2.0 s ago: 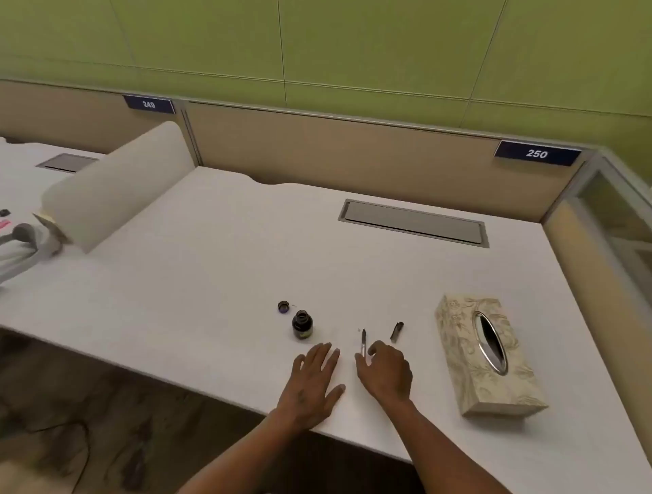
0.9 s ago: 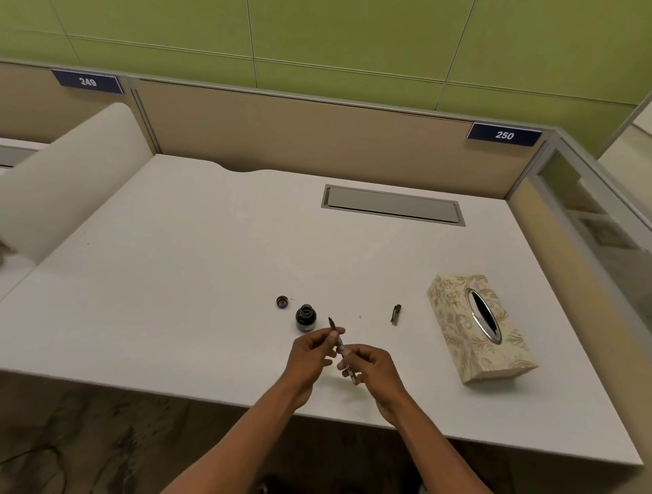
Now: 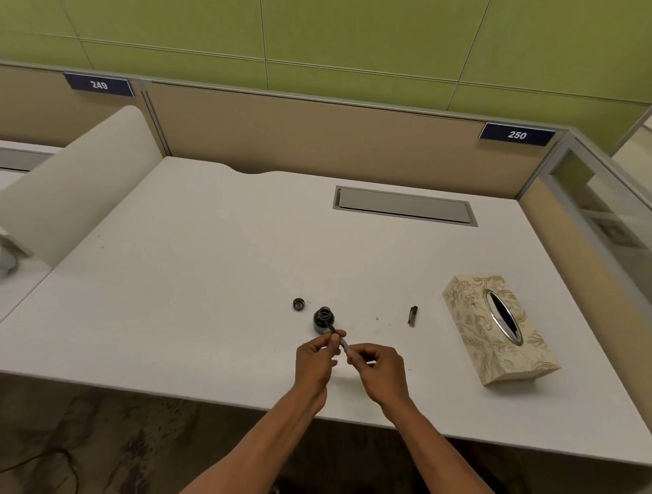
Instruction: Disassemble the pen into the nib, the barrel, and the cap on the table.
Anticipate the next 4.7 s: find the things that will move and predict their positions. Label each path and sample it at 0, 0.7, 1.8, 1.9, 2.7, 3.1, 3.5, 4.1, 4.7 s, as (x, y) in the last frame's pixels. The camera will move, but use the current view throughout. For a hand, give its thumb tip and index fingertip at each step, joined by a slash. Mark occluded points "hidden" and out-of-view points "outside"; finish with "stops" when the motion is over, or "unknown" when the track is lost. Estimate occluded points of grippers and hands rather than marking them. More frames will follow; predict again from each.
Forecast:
pen nib section with red converter: (334, 332) (329, 341) (354, 329) (354, 329) (353, 332) (353, 334) (356, 336) stops
silver pen barrel: (348, 351) (346, 364) (370, 344) (370, 343) (376, 341) (378, 343) (388, 349) (413, 345) (402, 345)
left hand: (339, 336)/(346, 334) (331, 344)/(336, 342) (357, 329)/(362, 330) (358, 334)/(363, 329) (358, 335)/(359, 334) (357, 335)/(357, 334) (355, 335)/(354, 335) (339, 333)/(337, 332) (345, 333)/(343, 333)
right hand: (348, 350)/(343, 352) (349, 346)/(336, 366) (373, 335)/(363, 349) (375, 336)/(366, 348) (377, 337)/(377, 341) (380, 335)/(376, 342) (380, 354)/(382, 348) (413, 346)/(412, 347) (400, 349)/(401, 345)

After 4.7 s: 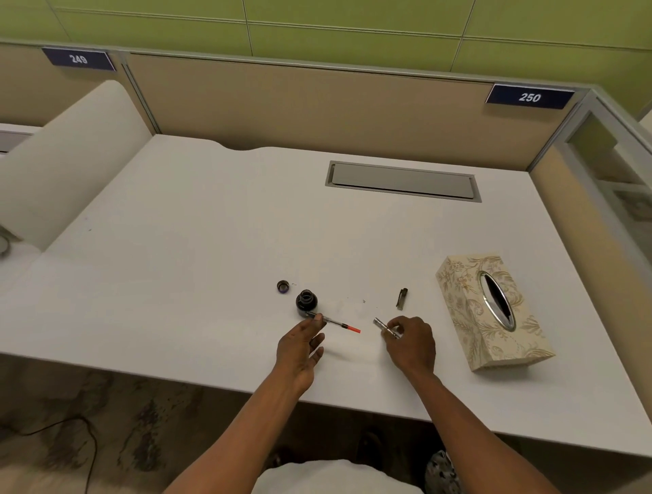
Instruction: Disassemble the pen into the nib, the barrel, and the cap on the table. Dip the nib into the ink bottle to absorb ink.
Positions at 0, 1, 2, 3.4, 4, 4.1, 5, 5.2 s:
pen nib section with red converter: (335, 323) (336, 303) (309, 278) (303, 281) (303, 285) stops
left hand: (323, 318)/(322, 318) (326, 315)/(328, 315) (303, 283)/(309, 276) (305, 291)/(302, 272) (305, 292)/(300, 273) (305, 292)/(298, 273) stops
right hand: (385, 333)/(387, 328) (359, 312)/(357, 309) (313, 263)/(309, 264) (306, 267)/(300, 268) (301, 272)/(298, 271) (305, 272)/(298, 271) (300, 274)/(303, 274) (299, 274)/(302, 270)

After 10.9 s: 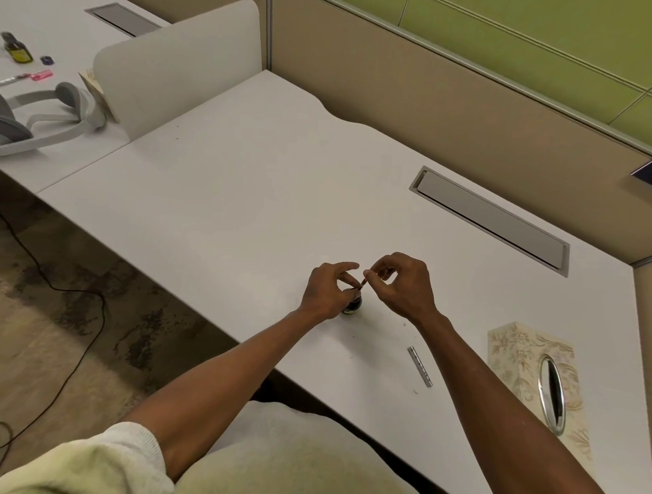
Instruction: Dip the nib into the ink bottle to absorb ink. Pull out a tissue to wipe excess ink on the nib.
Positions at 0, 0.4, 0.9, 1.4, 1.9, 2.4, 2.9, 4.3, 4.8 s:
pen nib section with red converter: (361, 285) (360, 285) (360, 284) (362, 284) (361, 283) (363, 283) (365, 282) (358, 262) (384, 271)
left hand: (356, 291)/(356, 266) (356, 290)/(356, 265) (357, 289)/(357, 264) (357, 288)/(356, 262) (357, 288)/(360, 265) (358, 290)/(361, 270) (358, 289)/(363, 271) (364, 271)/(362, 265) (391, 279)/(386, 273)
right hand: (368, 274)/(372, 276) (369, 272)/(372, 274) (368, 272)/(371, 273) (370, 271)/(372, 272) (371, 269)/(372, 270) (373, 270)/(373, 271) (381, 266)/(381, 268) (538, 359)/(536, 356) (551, 391)/(551, 389)

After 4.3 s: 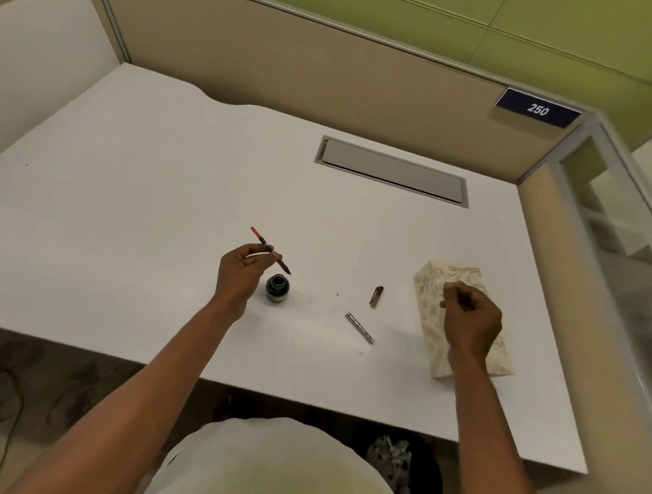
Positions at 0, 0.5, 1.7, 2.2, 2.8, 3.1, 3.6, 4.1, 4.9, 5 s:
pen nib section with red converter: (270, 250) (296, 251) (347, 271) (347, 266) (316, 254) (302, 250) (293, 255) (290, 255) (278, 246) (282, 249)
white tissue: hidden hidden (478, 310) (468, 271) (375, 302) (352, 306) (320, 298) (311, 300) (320, 301) (324, 298)
left hand: (278, 256)/(275, 251) (305, 257)/(300, 252) (353, 276)/(350, 270) (353, 271)/(351, 264) (323, 259)/(321, 254) (312, 254)/(309, 251) (303, 258)/(300, 256) (298, 259)/(294, 256) (287, 248)/(282, 247) (290, 251)/(286, 250)
right hand: (448, 288)/(446, 286) (468, 311)/(468, 310) (489, 297)/(480, 300) (498, 266)/(489, 270) (386, 297)/(392, 271) (361, 284)/(364, 279) (332, 272)/(328, 266) (326, 267)/(317, 271) (326, 274)/(327, 270) (334, 269)/(334, 269)

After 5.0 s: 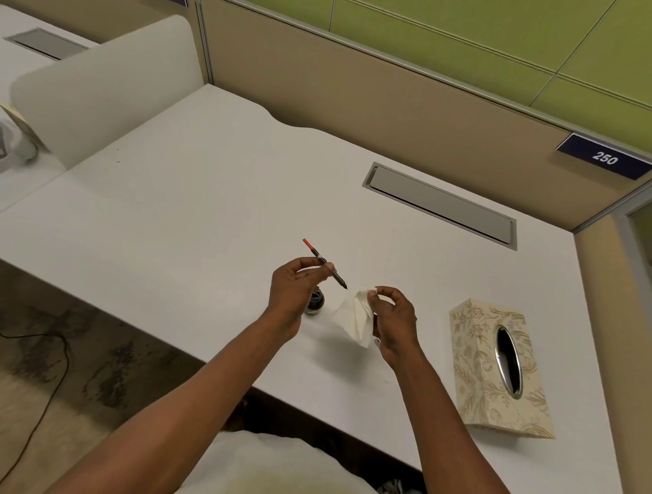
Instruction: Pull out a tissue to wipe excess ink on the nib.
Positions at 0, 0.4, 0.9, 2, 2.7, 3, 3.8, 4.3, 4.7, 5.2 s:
pen nib section with red converter: (325, 264) (335, 282) (327, 278) (318, 266) (327, 276) (328, 276) (326, 277) (322, 274) (319, 272) (328, 281)
white tissue: (357, 318) (354, 311) (347, 311) (353, 305) (350, 299) (348, 302) (350, 306) (356, 299) (362, 301) (371, 325)
left hand: (332, 267)/(328, 265) (342, 287)/(336, 284) (336, 284)/(328, 282) (327, 268)/(319, 268) (336, 280)/(326, 280) (337, 282)/(327, 280) (337, 281)/(326, 282) (330, 272)/(324, 277) (326, 270)/(321, 276) (336, 282)/(328, 286)
right hand: (370, 291)/(371, 291) (368, 288)/(374, 283) (366, 290)/(356, 292) (358, 302)/(366, 295) (364, 292)/(359, 294) (347, 305)/(355, 298) (352, 299)/(360, 289) (359, 295)/(368, 291) (366, 301)/(371, 292) (373, 327)/(380, 320)

